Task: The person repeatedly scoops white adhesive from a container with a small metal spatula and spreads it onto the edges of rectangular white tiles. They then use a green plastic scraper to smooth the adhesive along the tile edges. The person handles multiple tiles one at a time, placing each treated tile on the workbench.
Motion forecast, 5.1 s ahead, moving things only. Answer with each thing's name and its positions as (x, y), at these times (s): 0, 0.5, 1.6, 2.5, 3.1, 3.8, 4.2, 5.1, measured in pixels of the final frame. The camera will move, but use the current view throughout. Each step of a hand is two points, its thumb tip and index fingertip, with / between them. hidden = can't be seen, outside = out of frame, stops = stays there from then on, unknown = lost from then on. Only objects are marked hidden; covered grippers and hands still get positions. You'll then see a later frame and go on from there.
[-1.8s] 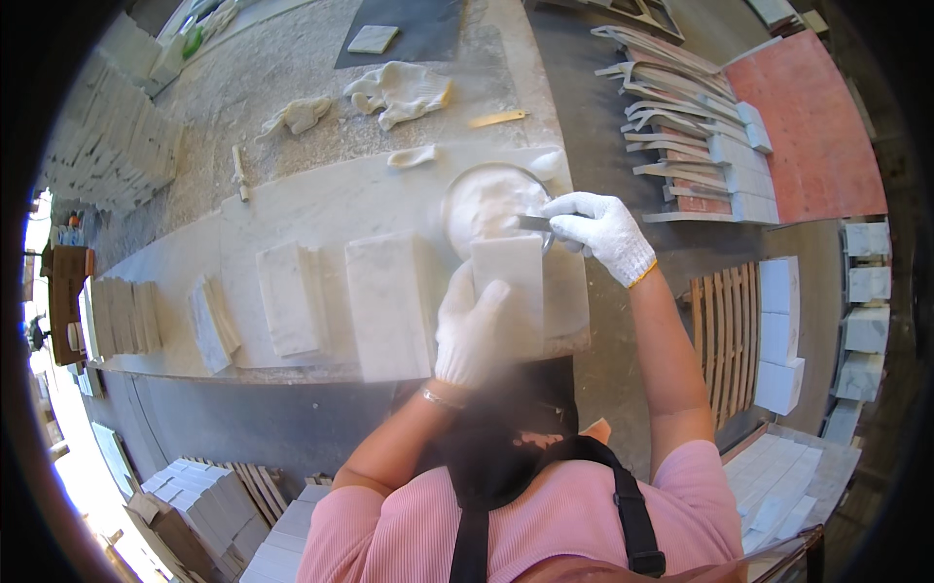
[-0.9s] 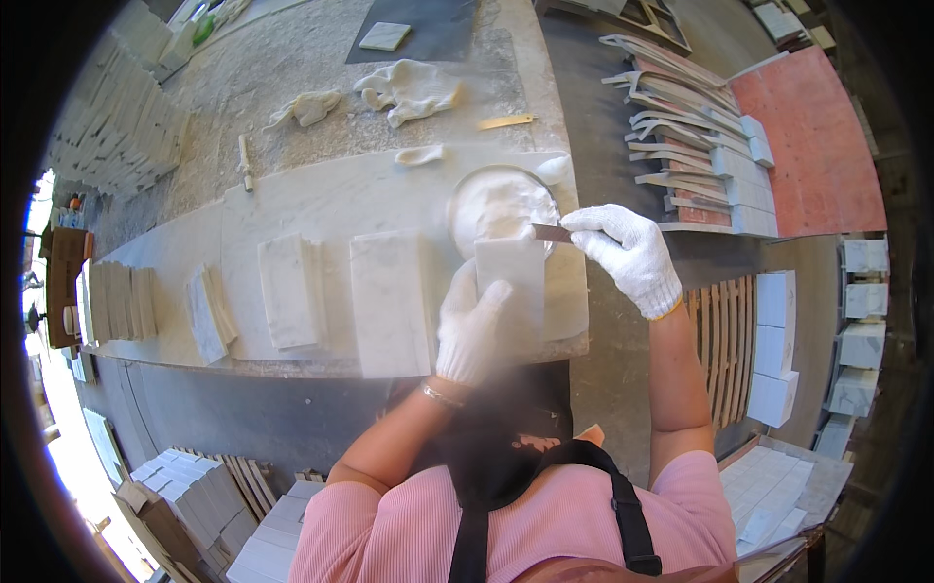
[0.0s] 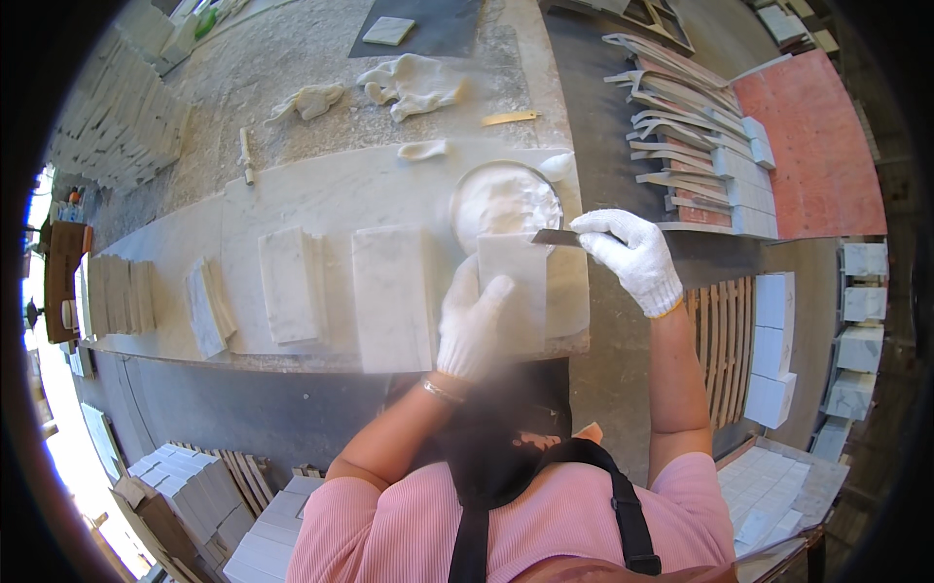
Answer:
small metal spatula: (560, 238) (555, 232) (556, 235) (556, 235) (556, 235) (556, 235) (565, 240) (540, 224)
small white glue bottle: (556, 166) (556, 166) (587, 243) (583, 248) (589, 236) (563, 170) stops
left hand: (505, 280)/(493, 252) (502, 279)/(491, 253) (507, 277)/(494, 249) (507, 279)/(493, 251) (507, 279)/(494, 251) (501, 274)/(511, 257) (502, 279)/(508, 257) (502, 283)/(493, 254)
right hand: (587, 238)/(578, 225) (559, 226)/(559, 214) (581, 262)/(580, 229) (576, 263)/(573, 245) (581, 253)/(580, 225) (555, 182)/(558, 161) (583, 221)/(588, 201) (555, 218)/(548, 210)

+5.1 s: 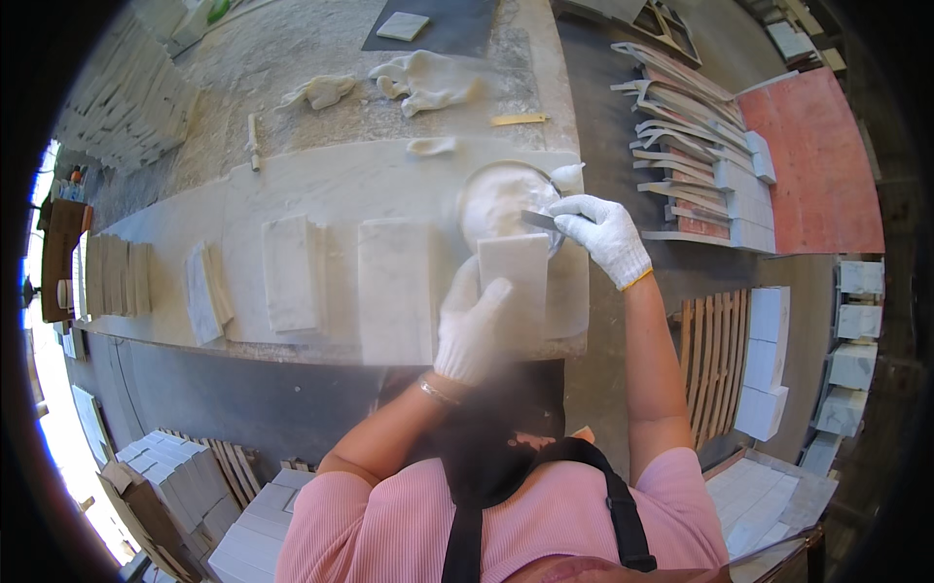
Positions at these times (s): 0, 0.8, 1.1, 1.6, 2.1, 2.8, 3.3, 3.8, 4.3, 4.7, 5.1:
small metal spatula: (547, 223) (565, 241) (564, 240) (557, 246) (567, 222) stops
small white glue bottle: (566, 176) (566, 176) (566, 176) (566, 176) (566, 176) (587, 181) (584, 249) (583, 250) (584, 250) (583, 249) (605, 216)
right hand: (559, 219)/(553, 212) (590, 240)/(584, 228) (591, 243)/(586, 229) (586, 246)/(579, 234) (587, 220)/(581, 209) (580, 193)/(583, 170) (581, 262)/(578, 238) (578, 268)/(576, 242) (581, 265)/(574, 242) (579, 266)/(574, 242) (597, 228)/(599, 196)

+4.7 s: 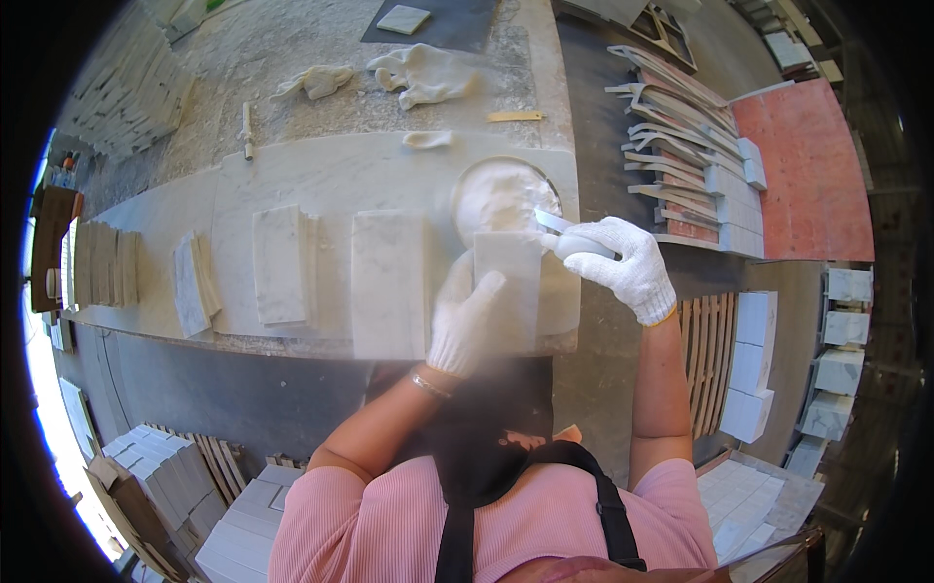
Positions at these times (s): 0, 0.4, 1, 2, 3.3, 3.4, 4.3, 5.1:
white rectangular marble tile: (508, 290) (508, 290) (503, 292) (357, 286) (406, 291) stops
small metal spatula: (556, 223) (556, 223) (556, 223) hidden (459, 272) (458, 273) (489, 287) (451, 270)
small white glue bottle: (578, 246) (600, 215) (553, 168) (557, 159) stops
left hand: (498, 274)/(488, 247) (496, 273)/(490, 246) (496, 273)/(492, 249) (400, 277)/(407, 232) (420, 342)/(415, 257) stops
right hand: (573, 264)/(568, 240) (592, 227)/(594, 195) (549, 178)/(550, 155) (538, 226)/(533, 212) (478, 284)/(460, 251) (478, 284)/(461, 251) (506, 309)/(495, 272) (476, 275)/(452, 252)

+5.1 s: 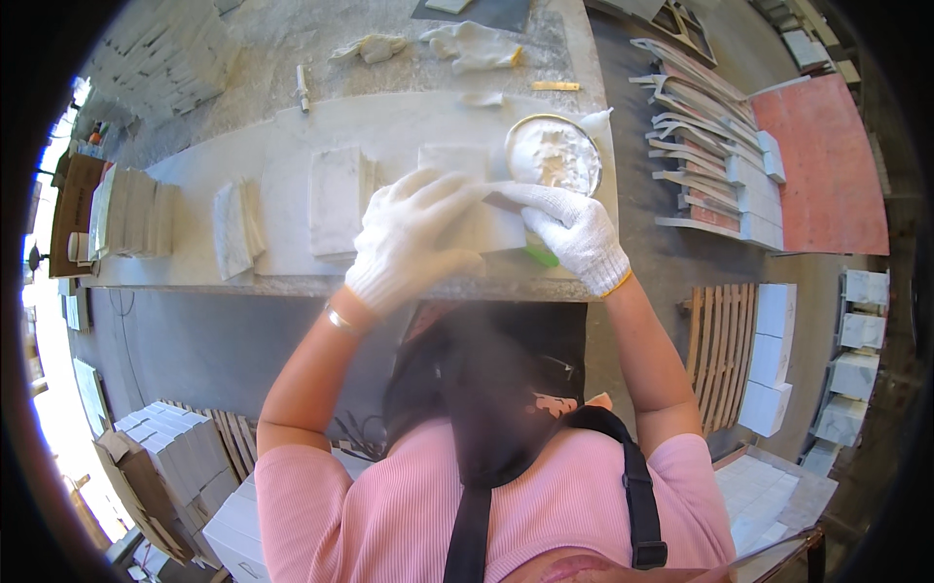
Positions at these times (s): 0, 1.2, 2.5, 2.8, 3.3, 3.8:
white rectangular marble tile: (468, 219) (467, 236) (470, 237) stops
small metal spatula: (508, 203) (588, 172) stops
green scraper block: (540, 251) (529, 232) (542, 230) (540, 227) (535, 232) (546, 271)
left hand: (479, 271)/(475, 191) (464, 286)/(477, 210) stops
right hand: (531, 208)/(509, 187) (523, 257)/(527, 226) (534, 256)/(565, 191) (530, 253)/(559, 187) (527, 264)/(551, 199) (546, 278)/(555, 227)

